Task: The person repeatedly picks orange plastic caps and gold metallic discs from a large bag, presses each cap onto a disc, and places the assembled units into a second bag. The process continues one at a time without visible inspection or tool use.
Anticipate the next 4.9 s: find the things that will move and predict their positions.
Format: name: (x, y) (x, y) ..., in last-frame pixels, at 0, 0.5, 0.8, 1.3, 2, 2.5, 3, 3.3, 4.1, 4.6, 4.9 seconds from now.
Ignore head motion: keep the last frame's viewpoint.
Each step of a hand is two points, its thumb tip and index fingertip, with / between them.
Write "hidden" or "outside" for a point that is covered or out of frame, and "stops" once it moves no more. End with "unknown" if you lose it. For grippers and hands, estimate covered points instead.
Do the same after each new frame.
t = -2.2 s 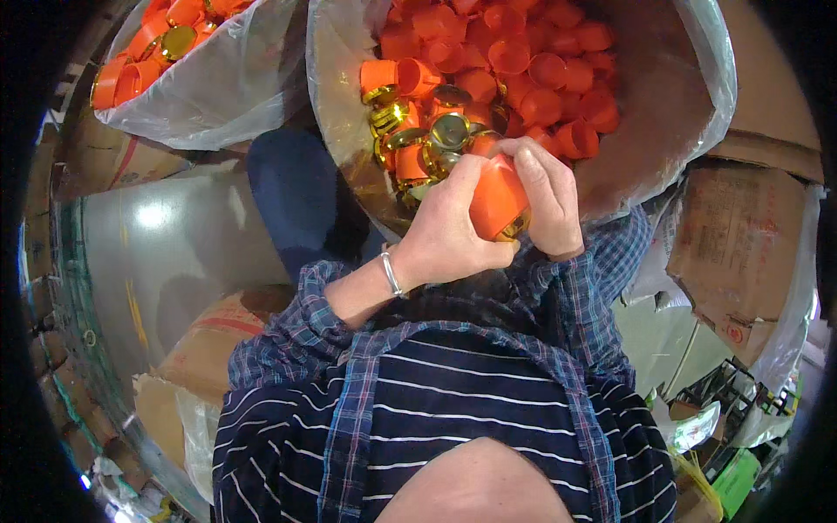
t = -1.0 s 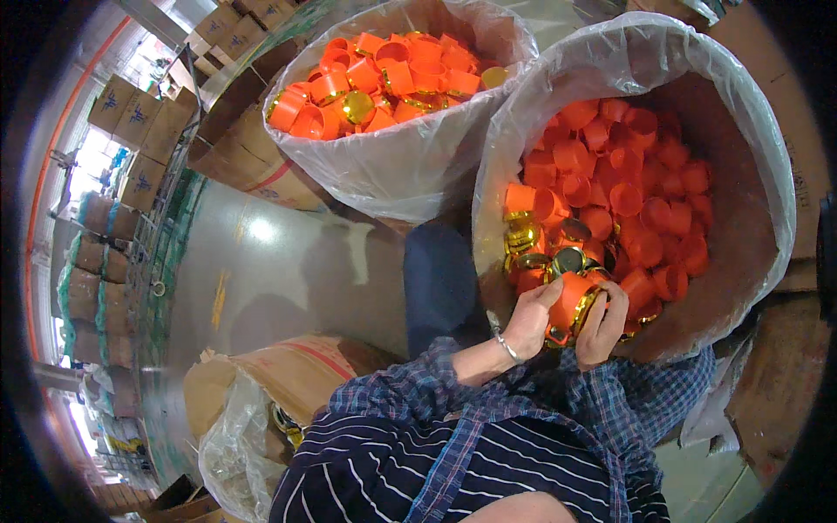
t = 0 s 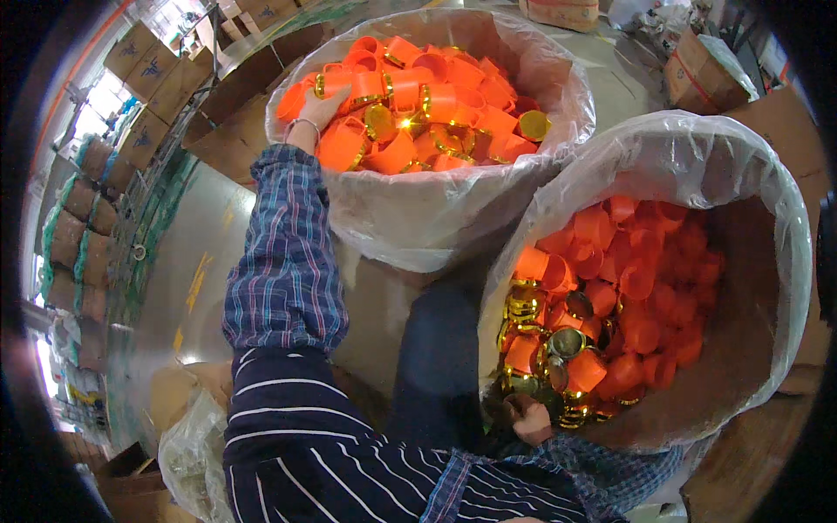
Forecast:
orange plastic cup with handle: (586, 371) (586, 371) (586, 371) (586, 371) (586, 371) (578, 364) (598, 363) (550, 365) (534, 371) (545, 362) (546, 374)
gold metallic disc: hidden hidden hidden hidden hidden hidden hidden hidden (582, 352) (585, 366) (570, 381)
left hand: (349, 89)/(316, 90) (446, 74)/(410, 61) (502, 78)/(460, 61) (590, 147)/(578, 143) (558, 339)/(562, 341) (551, 357)/(550, 357) (562, 365)/(560, 368) (554, 350)/(559, 345) (524, 326)/(544, 331) (520, 317)/(539, 321) (542, 336)/(557, 337)
right hand: (507, 408)/(508, 400) (493, 391)/(494, 385) (496, 389)/(496, 384) (496, 406)/(499, 396) (519, 404)/(523, 391) (563, 377)/(592, 349) (593, 369)/(622, 354) (548, 390)/(572, 369) (568, 354)/(590, 354) (582, 359)/(588, 357) (544, 400)/(581, 364)

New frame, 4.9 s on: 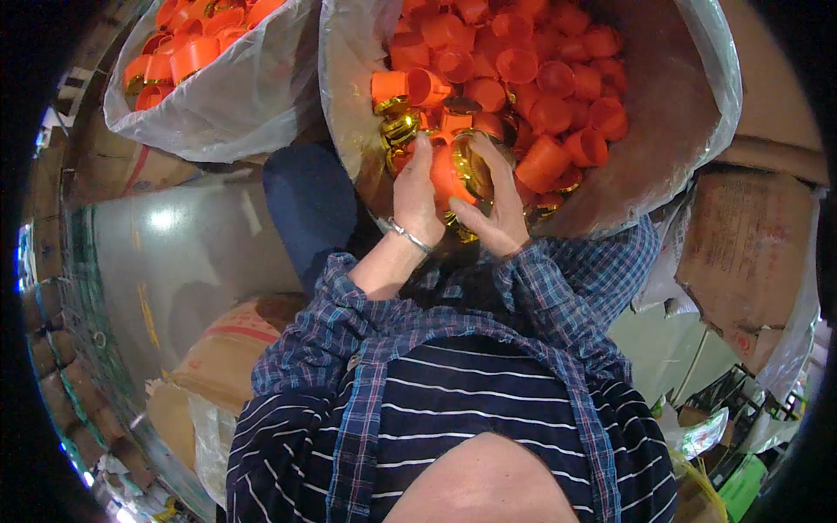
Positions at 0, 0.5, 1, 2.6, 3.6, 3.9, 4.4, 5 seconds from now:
orange plastic cup with handle: (446, 177) (457, 177) (468, 181) hidden hidden hidden hidden hidden
gold metallic disc: (472, 170) (483, 173) (490, 181) hidden hidden hidden hidden hidden
orange plastic cup with handle: (586, 146) (586, 146) (586, 146) (585, 145) (438, 172) (435, 183) (473, 174) (455, 185)
gold metallic disc: hidden hidden hidden hidden (481, 154) (470, 183) (473, 180) (476, 178)
left hand: (417, 138)/(441, 137) (431, 141)/(456, 142) (455, 155)/(474, 162) (249, 37)/(246, 22) (411, 155)/(428, 152) (419, 159)/(439, 148) (477, 178)/(471, 180) (437, 138)/(457, 143)
right hand: (453, 201)/(476, 148) (478, 184)/(487, 141) (498, 166)/(489, 149) (568, 141)/(572, 146) (471, 172)/(486, 158) (451, 201)/(474, 142) (505, 166)/(495, 145) (465, 168)/(475, 141)

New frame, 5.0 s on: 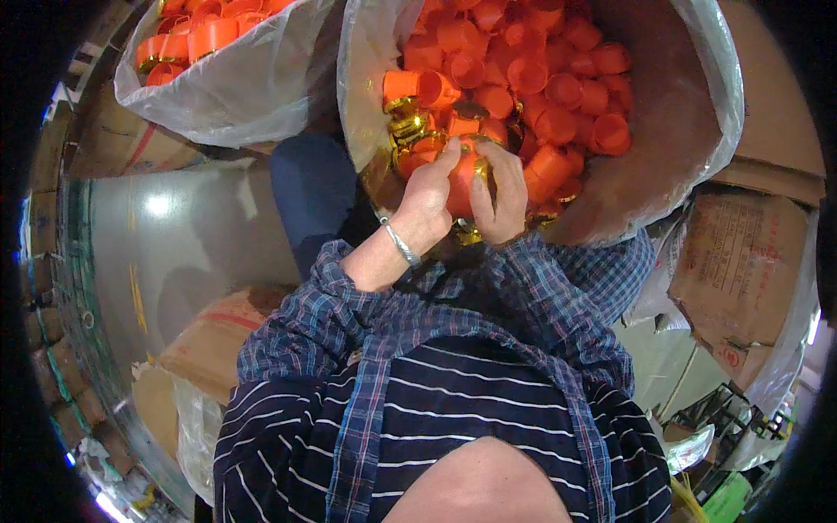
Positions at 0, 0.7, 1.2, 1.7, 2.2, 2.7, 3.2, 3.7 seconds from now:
orange plastic cup with handle: (464, 184) (473, 169) (332, 25) hidden hidden hidden hidden hidden
gold metallic disc: (483, 180) (502, 165) (356, 30) hidden hidden hidden hidden hidden
orange plastic cup with handle: (609, 133) (609, 133) (609, 133) (596, 128) (444, 169) (454, 176) (472, 167) (464, 179)
gold metallic disc: hidden hidden hidden hidden (490, 138) (481, 176) (509, 164) (488, 190)
left hand: (447, 139)/(465, 146) (455, 147)/(473, 145) (300, 20)/(298, 9) (455, 136)/(448, 98) (415, 153)/(430, 155) (425, 150)/(444, 142) (462, 178)/(467, 177) (481, 166)/(483, 147)
right hand: (473, 170)/(484, 144) (486, 155)/(492, 139) (490, 160)/(507, 130) (570, 145)/(584, 140) (468, 146)/(485, 136) (459, 183)/(487, 130) (500, 170)/(501, 126) (493, 154)/(485, 135)

